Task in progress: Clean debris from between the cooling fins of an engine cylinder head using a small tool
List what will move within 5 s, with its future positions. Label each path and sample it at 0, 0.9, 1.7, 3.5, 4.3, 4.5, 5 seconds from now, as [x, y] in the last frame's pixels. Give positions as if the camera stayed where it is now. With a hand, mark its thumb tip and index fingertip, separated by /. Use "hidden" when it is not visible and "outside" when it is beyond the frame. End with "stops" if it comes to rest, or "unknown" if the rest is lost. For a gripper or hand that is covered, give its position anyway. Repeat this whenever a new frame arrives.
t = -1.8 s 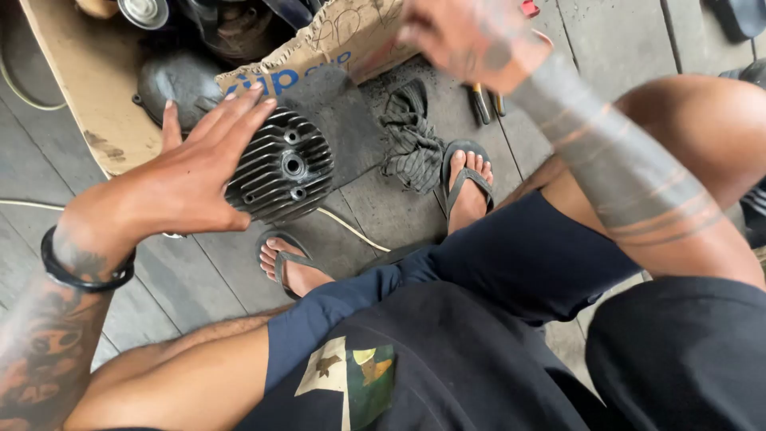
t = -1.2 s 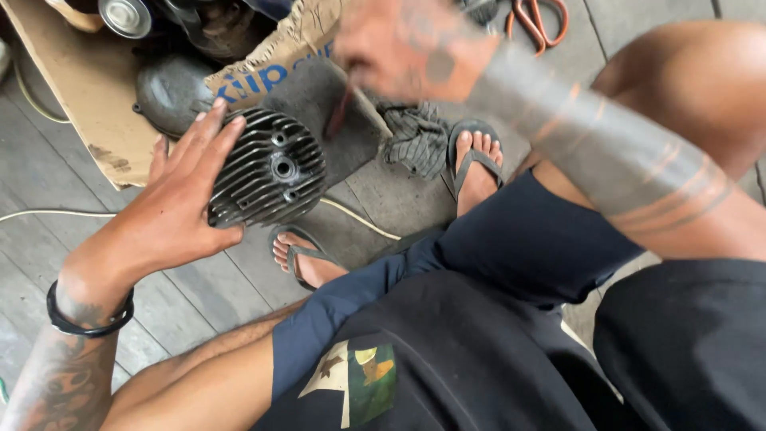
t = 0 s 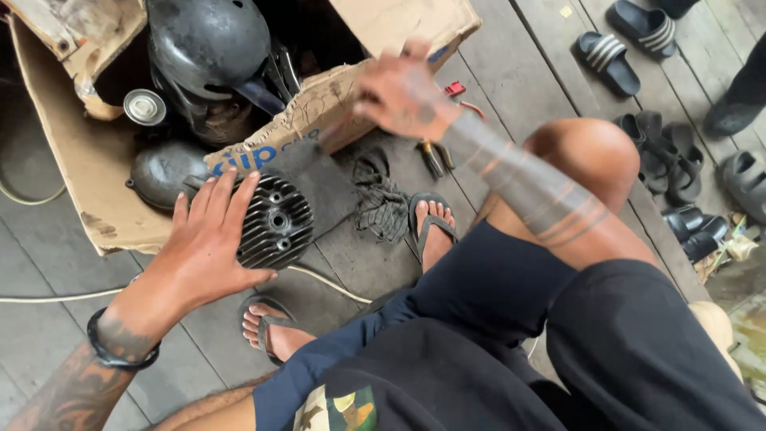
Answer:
small red-handled brush: [365, 105] [360, 122] [355, 152] [311, 141] [322, 210] [316, 216] [325, 137]
left hand: [267, 276]/[251, 174] [254, 284]/[254, 182] [258, 289]/[243, 183] [275, 269]/[231, 184] [274, 271]/[229, 184] [276, 267]/[223, 183] [273, 261]/[222, 176]
right hand: [350, 108]/[364, 102] [355, 117]/[364, 104] [346, 139]/[354, 129] [292, 145]/[299, 140] [309, 217]/[305, 215] [306, 209]/[305, 211] [306, 170]/[316, 159]

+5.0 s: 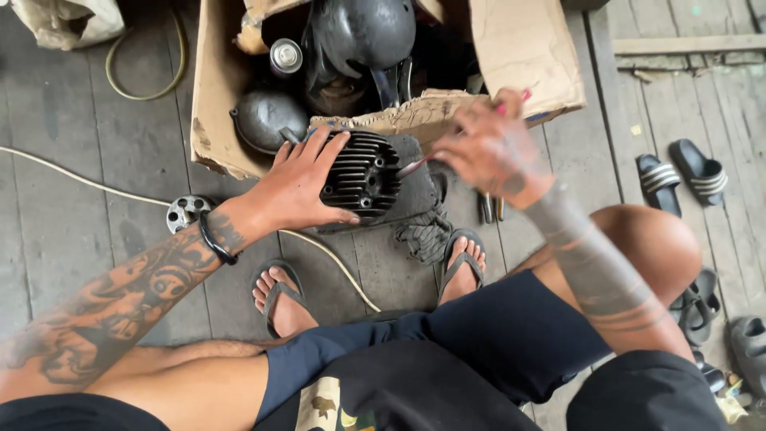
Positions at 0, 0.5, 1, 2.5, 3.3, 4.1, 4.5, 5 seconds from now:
small red-handled brush: [461, 135] [454, 154] [457, 146] [468, 81] [435, 146] [481, 73] [420, 136] [454, 105]
right hand: [432, 156]/[440, 151] [444, 158]/[447, 153] [453, 150]/[454, 145] [437, 114]/[439, 106] [440, 140]/[424, 150] [448, 100]/[444, 100] [423, 133]/[409, 144] [427, 130]/[429, 126]

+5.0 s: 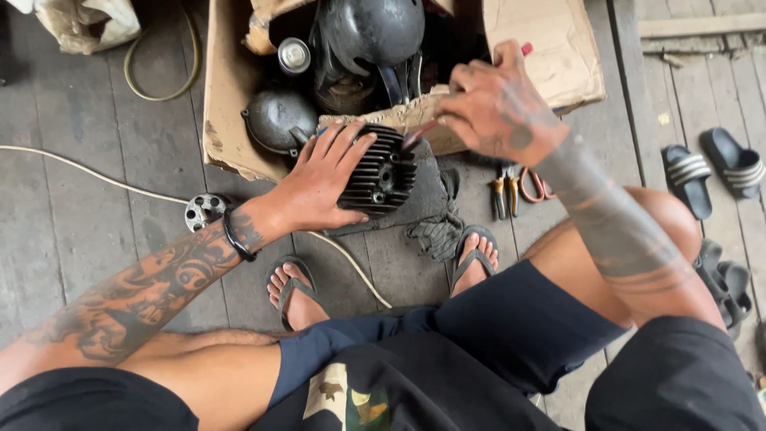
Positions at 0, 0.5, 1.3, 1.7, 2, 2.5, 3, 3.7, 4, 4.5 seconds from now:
small red-handled brush: [464, 101] [467, 133] [470, 154] [466, 168] [486, 157] [462, 167] [456, 177] [452, 175] [452, 156] [438, 157]
right hand: [437, 125]/[439, 121] [447, 150]/[449, 148] [456, 161]/[459, 155] [461, 168]/[471, 170] [478, 157]/[487, 155] [446, 171]/[451, 171] [439, 175]/[436, 170] [436, 172]/[440, 163] [443, 159]/[443, 146] [433, 161]/[434, 151]

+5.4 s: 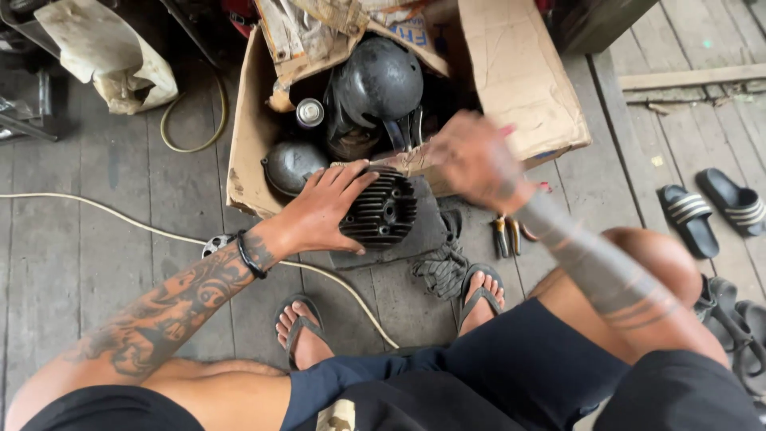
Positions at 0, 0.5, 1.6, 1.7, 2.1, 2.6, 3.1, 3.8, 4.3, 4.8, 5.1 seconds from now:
small red-handled brush: [440, 145] [421, 183] [436, 174] [416, 205] [438, 171] [436, 183] [442, 167] [436, 178] [437, 176] [441, 180] [500, 149]
right hand: [430, 160]/[432, 154] [413, 190]/[414, 189] [417, 187]/[425, 179] [405, 205]/[412, 198] [424, 187]/[426, 181] [426, 191]/[427, 188] [426, 181]/[426, 182] [423, 188]/[423, 190] [424, 187]/[426, 189] [427, 186]/[430, 192] [481, 165]/[483, 158]

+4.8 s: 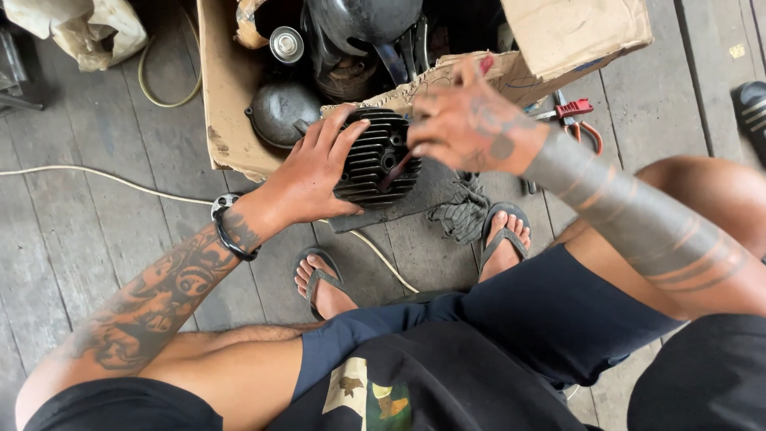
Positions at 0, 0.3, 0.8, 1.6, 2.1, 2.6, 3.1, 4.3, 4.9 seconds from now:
small red-handled brush: [434, 127] [505, 80] [529, 99] [489, 117] [484, 72] [453, 109] [478, 82] [455, 125] [454, 131]
right hand: [417, 137]/[422, 143] [481, 103]/[485, 94] [521, 105]/[517, 95] [472, 125]/[467, 119] [454, 90]/[455, 83] [432, 113]/[440, 111] [446, 105]/[452, 95] [433, 138]/[440, 129] [433, 141]/[437, 133]

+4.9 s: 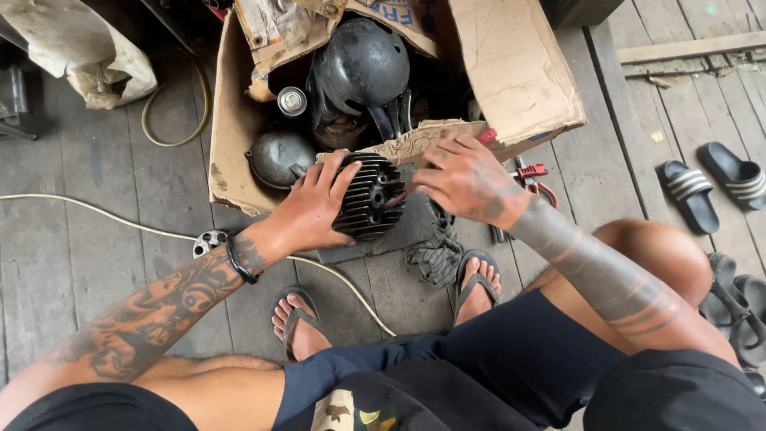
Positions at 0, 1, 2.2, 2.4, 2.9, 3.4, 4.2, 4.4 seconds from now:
small red-handled brush: [439, 170] [434, 169] [438, 168] [455, 149] [458, 149] [439, 175] [462, 172] [462, 174]
right hand: [421, 177]/[425, 171] [417, 177]/[421, 171] [418, 174]/[422, 168] [428, 161]/[435, 155] [431, 167]/[438, 158] [431, 185]/[427, 176] [457, 175]/[452, 172] [460, 178]/[454, 174]

